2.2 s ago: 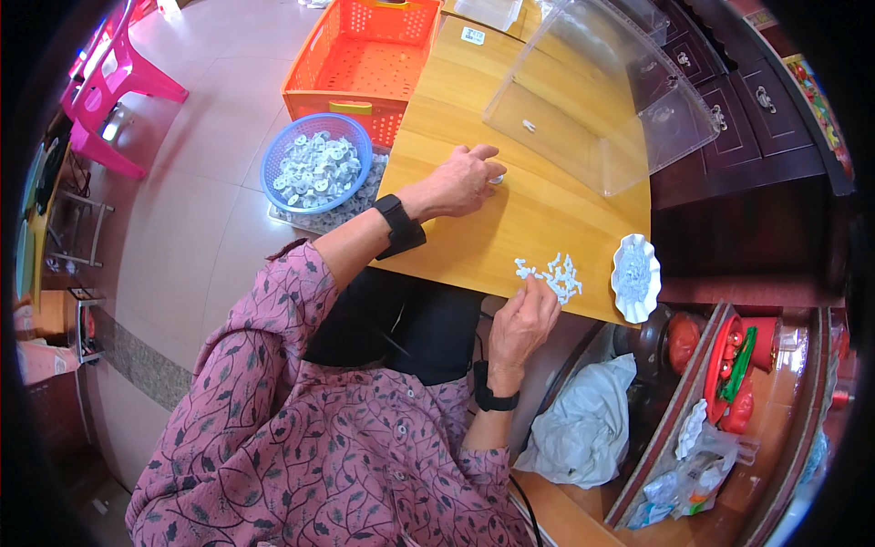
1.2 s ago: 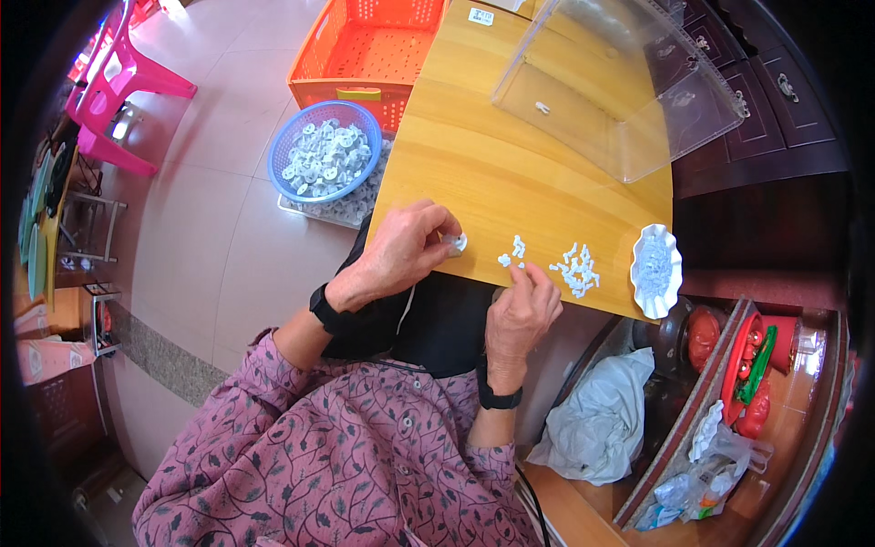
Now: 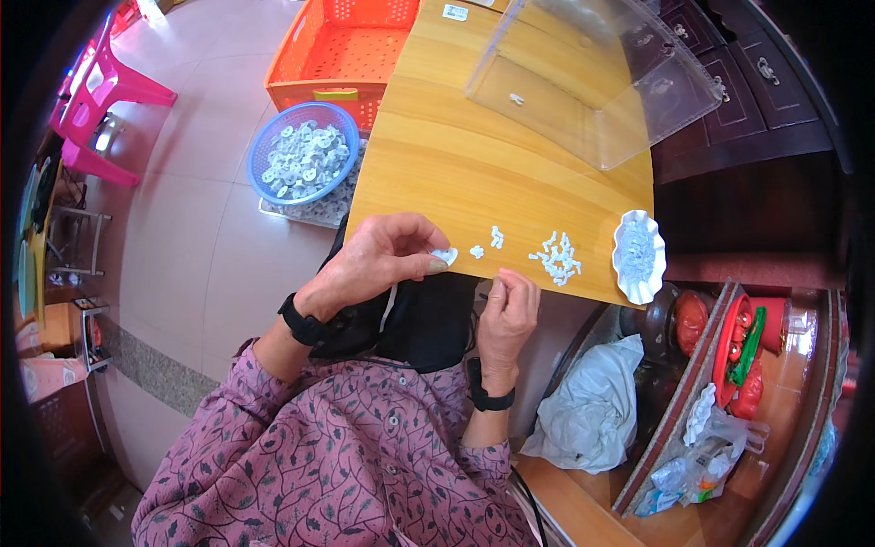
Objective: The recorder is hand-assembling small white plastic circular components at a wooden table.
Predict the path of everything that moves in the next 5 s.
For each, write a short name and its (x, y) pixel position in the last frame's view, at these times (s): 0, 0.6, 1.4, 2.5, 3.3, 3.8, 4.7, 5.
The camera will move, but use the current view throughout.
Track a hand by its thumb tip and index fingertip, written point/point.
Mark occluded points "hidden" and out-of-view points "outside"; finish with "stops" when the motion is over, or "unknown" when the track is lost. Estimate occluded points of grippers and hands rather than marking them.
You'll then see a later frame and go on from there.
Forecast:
white plastic disc: (446, 256) (457, 261) (454, 257) (447, 256) (448, 254) (442, 254) (426, 254) (418, 255)
left hand: (439, 263)/(443, 249) (445, 256)/(460, 248) (434, 249)/(455, 243) (432, 253)/(451, 243) (435, 257)/(449, 243) (429, 256)/(444, 243) (408, 252)/(428, 242) (403, 255)/(421, 244)
right hand: (499, 279)/(502, 275) (487, 271)/(487, 262) (462, 270)/(479, 258) (460, 269)/(464, 269) (455, 269)/(458, 272) (450, 265)/(452, 271) (434, 262)/(433, 269) (423, 262)/(425, 268)

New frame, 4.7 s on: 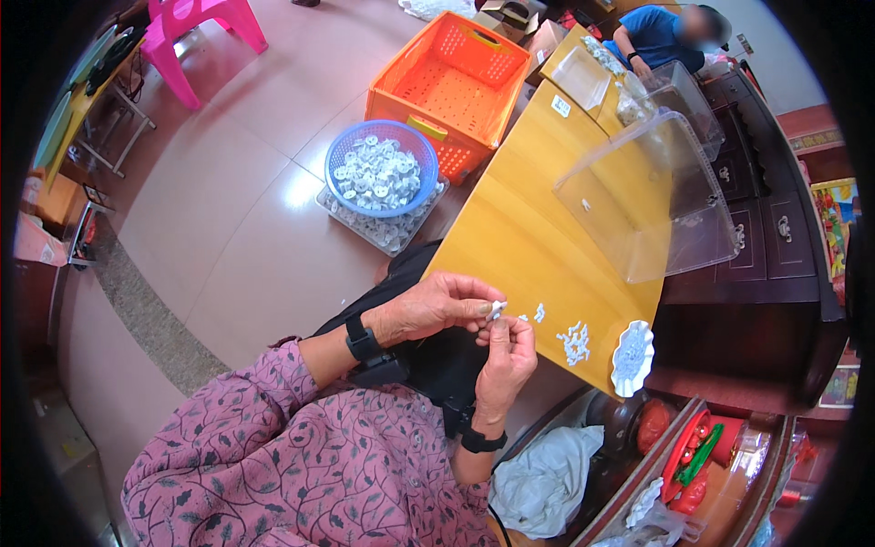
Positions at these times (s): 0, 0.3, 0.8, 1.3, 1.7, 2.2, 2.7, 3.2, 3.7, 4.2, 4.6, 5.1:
white plastic disc: (496, 309) (489, 307) (473, 306) hidden hidden hidden hidden hidden hidden hidden hidden hidden
left hand: (485, 303)/(499, 299) (478, 303)/(493, 299) (465, 302)/(476, 300) (386, 212)/(390, 210) (372, 172)/(371, 174) (457, 251)/(458, 243) (471, 257)/(468, 247) (476, 266)/(475, 255) (473, 268)/(474, 258) stops
right hand: (502, 318)/(496, 322) (493, 314)/(489, 319) (475, 313)/(473, 319) (483, 327)/(481, 331) (481, 331)/(480, 333) (457, 336)/(460, 334) (441, 345)/(447, 342) (556, 367)/(565, 360) (564, 345)/(575, 337) (614, 372)/(618, 366) (577, 350)/(580, 345) (579, 341)/(585, 329)

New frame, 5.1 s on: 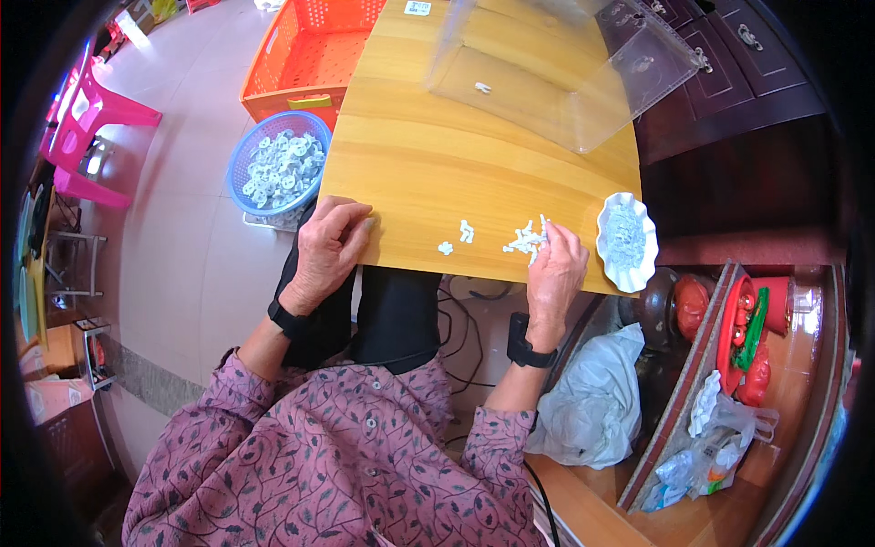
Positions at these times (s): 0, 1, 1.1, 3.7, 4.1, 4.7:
right hand: (546, 246)/(546, 228) (504, 252)/(506, 242) (509, 253)/(510, 243) (610, 237)/(611, 231) (561, 251)/(561, 246) (582, 263)/(583, 258)

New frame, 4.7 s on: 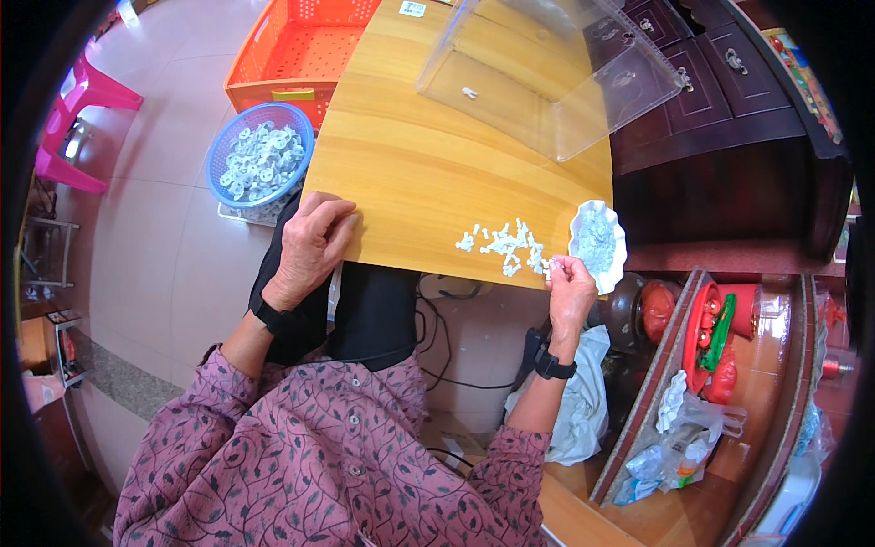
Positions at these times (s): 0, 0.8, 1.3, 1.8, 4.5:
right hand: (554, 265)/(555, 260) (541, 257)/(541, 248) (514, 255)/(513, 248) (503, 255)/(502, 245) (503, 266)/(494, 255)

